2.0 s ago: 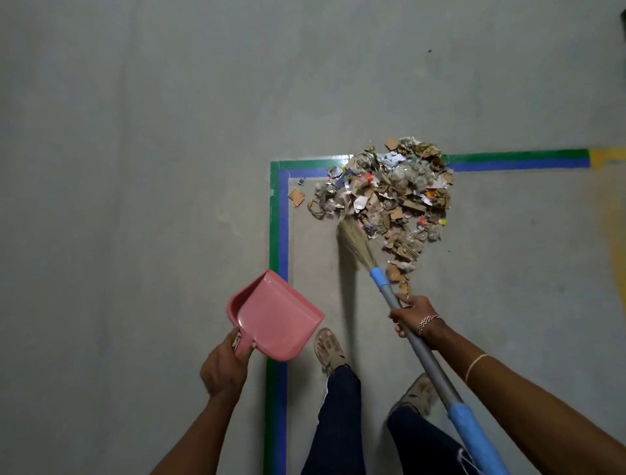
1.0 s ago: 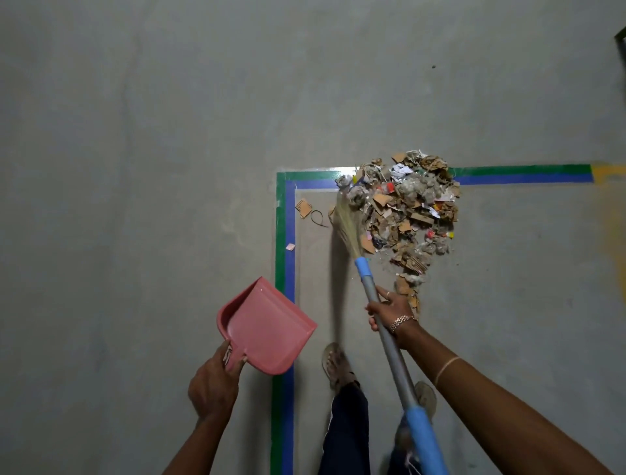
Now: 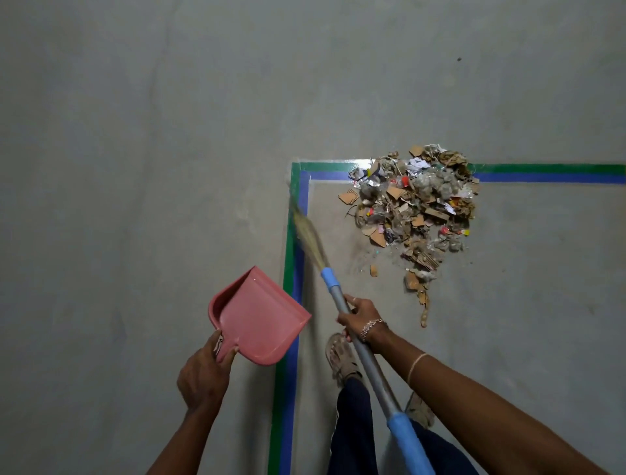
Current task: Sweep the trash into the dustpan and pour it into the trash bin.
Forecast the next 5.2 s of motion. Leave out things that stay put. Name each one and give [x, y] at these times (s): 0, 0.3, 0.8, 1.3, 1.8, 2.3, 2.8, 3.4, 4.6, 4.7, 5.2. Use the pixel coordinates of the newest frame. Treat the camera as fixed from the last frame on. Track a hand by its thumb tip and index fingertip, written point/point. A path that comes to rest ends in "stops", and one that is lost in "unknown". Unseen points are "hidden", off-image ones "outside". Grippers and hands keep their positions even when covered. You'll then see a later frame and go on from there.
pink plastic dustpan: [258, 316] [261, 328] [336, 328] [425, 377] [424, 367] [362, 358] [328, 350] [321, 339] [303, 314] [313, 307] [382, 279]
grass broom with blue and grey handle: [344, 311] [353, 318] [497, 353] [587, 369] [574, 346] [450, 335] [442, 309] [435, 327] [414, 281] [440, 281] [529, 255]
pile of cardboard, paper and plastic scraps: [416, 203] [416, 203] [416, 203] [416, 203] [499, 211] [483, 207] [444, 200] [436, 198] [420, 197] [421, 198] [432, 196]
left hand: [239, 353]/[220, 338] [242, 366]/[223, 351] [322, 358]/[299, 345] [419, 411]/[386, 401] [422, 406]/[388, 399] [355, 396]/[329, 389] [315, 377]/[295, 375] [307, 363]/[285, 361] [293, 351]/[275, 346] [300, 336]/[282, 333] [368, 291]/[344, 296]
right hand: [341, 320]/[346, 296] [346, 309]/[349, 296] [522, 381]/[499, 347] [615, 394]/[592, 366] [593, 369]/[567, 337] [451, 348]/[437, 332] [431, 304]/[430, 298] [435, 340]/[429, 333] [402, 274]/[403, 269] [430, 279]/[426, 273] [561, 289]/[560, 288]

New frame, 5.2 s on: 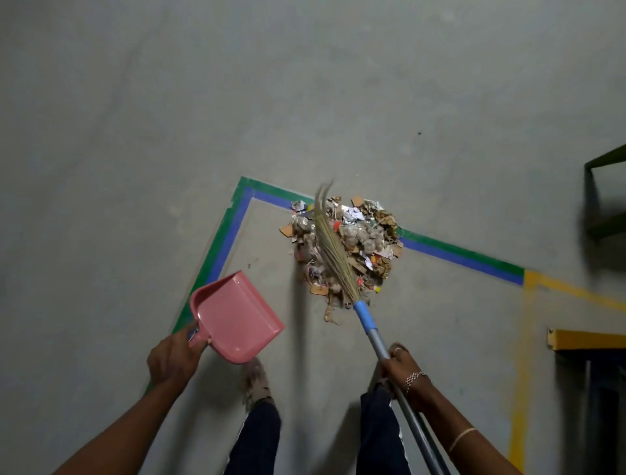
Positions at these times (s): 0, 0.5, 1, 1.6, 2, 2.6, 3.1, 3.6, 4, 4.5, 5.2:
pink plastic dustpan: [236, 317] [322, 313] [314, 298] [319, 294] [318, 293] [313, 296] [307, 301] [305, 305] [308, 299] stops
grass broom with blue and grey handle: [372, 331] [433, 298] [431, 283] [419, 302] [420, 305] [402, 307] [394, 328] [394, 332] [397, 308] [399, 328] [428, 339]
pile of cardboard, paper and plastic scraps: [349, 248] [349, 248] [349, 248] [349, 253] [351, 254] [337, 259] [326, 269] [326, 271] [319, 272] [318, 277] [312, 278]
left hand: [209, 327]/[197, 324] [313, 327]/[293, 325] [309, 305]/[290, 302] [309, 301]/[298, 300] [307, 298]/[298, 299] [301, 305]/[293, 308] [299, 310]/[292, 313] [298, 313]/[294, 316] stops
right hand: [383, 370]/[385, 368] [438, 311]/[443, 311] [438, 300]/[439, 287] [438, 327]/[431, 310] [440, 331]/[434, 314] [421, 330]/[412, 313] [420, 351]/[408, 332] [421, 356]/[410, 338] [418, 330]/[409, 310] [425, 349]/[413, 327] [458, 377]/[450, 349]

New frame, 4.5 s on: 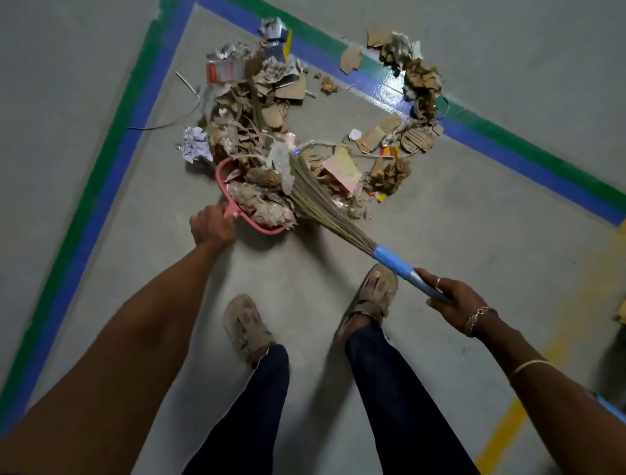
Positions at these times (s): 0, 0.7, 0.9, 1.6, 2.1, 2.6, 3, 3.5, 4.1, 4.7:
pink plastic dustpan: [252, 199] [215, 184] [156, 190] outside outside outside outside outside outside outside
grass broom with blue and grey handle: [393, 262] [440, 303] [433, 340] outside outside outside outside outside outside outside
pile of cardboard, paper and plastic scraps: [274, 157] [230, 147] [163, 149] outside outside outside outside outside outside outside
left hand: [231, 211]/[228, 214] [182, 213]/[181, 208] [110, 224]/[115, 218] outside unknown
right hand: [428, 303]/[417, 266] [480, 390]/[484, 338] [484, 453]/[491, 392] outside outside outside outside outside outside outside

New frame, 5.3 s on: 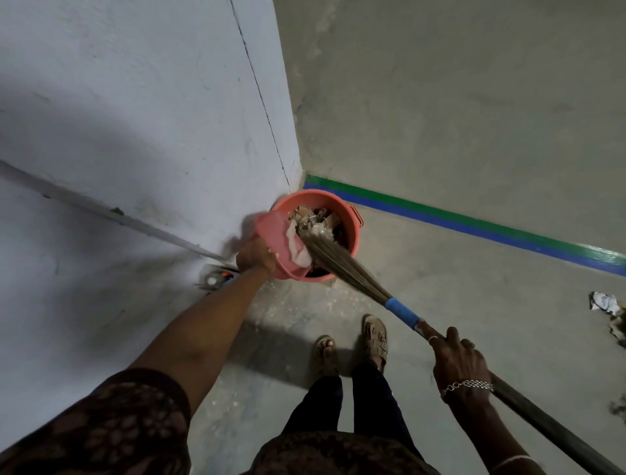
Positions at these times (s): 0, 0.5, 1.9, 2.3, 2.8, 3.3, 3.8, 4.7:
pink plastic dustpan: [282, 245] [284, 243] [496, 277] outside outside outside outside outside
grass broom with blue and grey handle: [403, 313] [403, 313] [588, 432] outside outside outside outside outside
pile of cardboard, paper and plastic scraps: [315, 230] [315, 230] [315, 230] [315, 230] [315, 230] [315, 230] outside outside
left hand: [277, 253]/[263, 250] [276, 255]/[262, 251] [463, 294]/[448, 277] [620, 324]/[605, 303] outside outside outside outside
right hand: [452, 370]/[436, 341] [440, 382]/[440, 372] [577, 469]/[588, 441] outside outside outside outside outside

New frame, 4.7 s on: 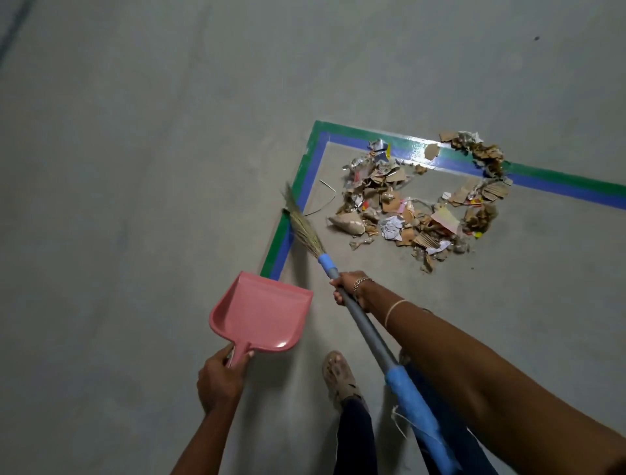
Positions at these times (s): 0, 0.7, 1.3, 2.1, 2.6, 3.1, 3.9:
pink plastic dustpan: [261, 313] [307, 284] [240, 305] [292, 296] [351, 299] [404, 276] [395, 249]
grass broom with blue and grey handle: [348, 299] [444, 317] [321, 302] [445, 366] [514, 370] [606, 323] [533, 303]
pile of cardboard, paper and plastic scraps: [416, 203] [457, 201] [429, 206] [429, 206] [469, 195] [489, 189] [445, 205]
left hand: [250, 352]/[238, 351] [291, 319]/[276, 306] [225, 342]/[213, 341] [272, 332]/[260, 320] [335, 332]/[318, 317] [391, 296]/[365, 288] [380, 263]/[372, 258]
right hand: [333, 288]/[334, 287] [433, 306]/[430, 299] [304, 284]/[305, 284] [444, 380]/[447, 377] [510, 373]/[502, 350] [599, 335]/[599, 322] [531, 320]/[538, 306]

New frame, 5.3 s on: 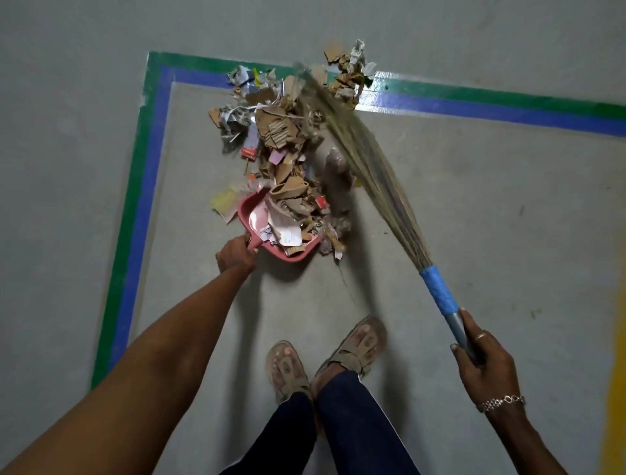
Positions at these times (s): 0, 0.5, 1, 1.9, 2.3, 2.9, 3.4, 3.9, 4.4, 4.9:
pink plastic dustpan: [278, 226] [276, 224] [274, 225] outside outside hidden hidden hidden hidden outside
grass broom with blue and grey handle: [439, 290] [420, 285] [429, 322] outside outside hidden hidden hidden outside outside
pile of cardboard, paper and plastic scraps: [289, 162] [287, 165] [282, 196] [0, 281] outside outside outside hidden outside outside
left hand: [255, 249]/[253, 243] [257, 243]/[252, 237] [253, 249]/[244, 238] outside outside unknown
right hand: [457, 350]/[465, 311] [452, 328]/[444, 296] [460, 379]/[455, 339] outside unknown

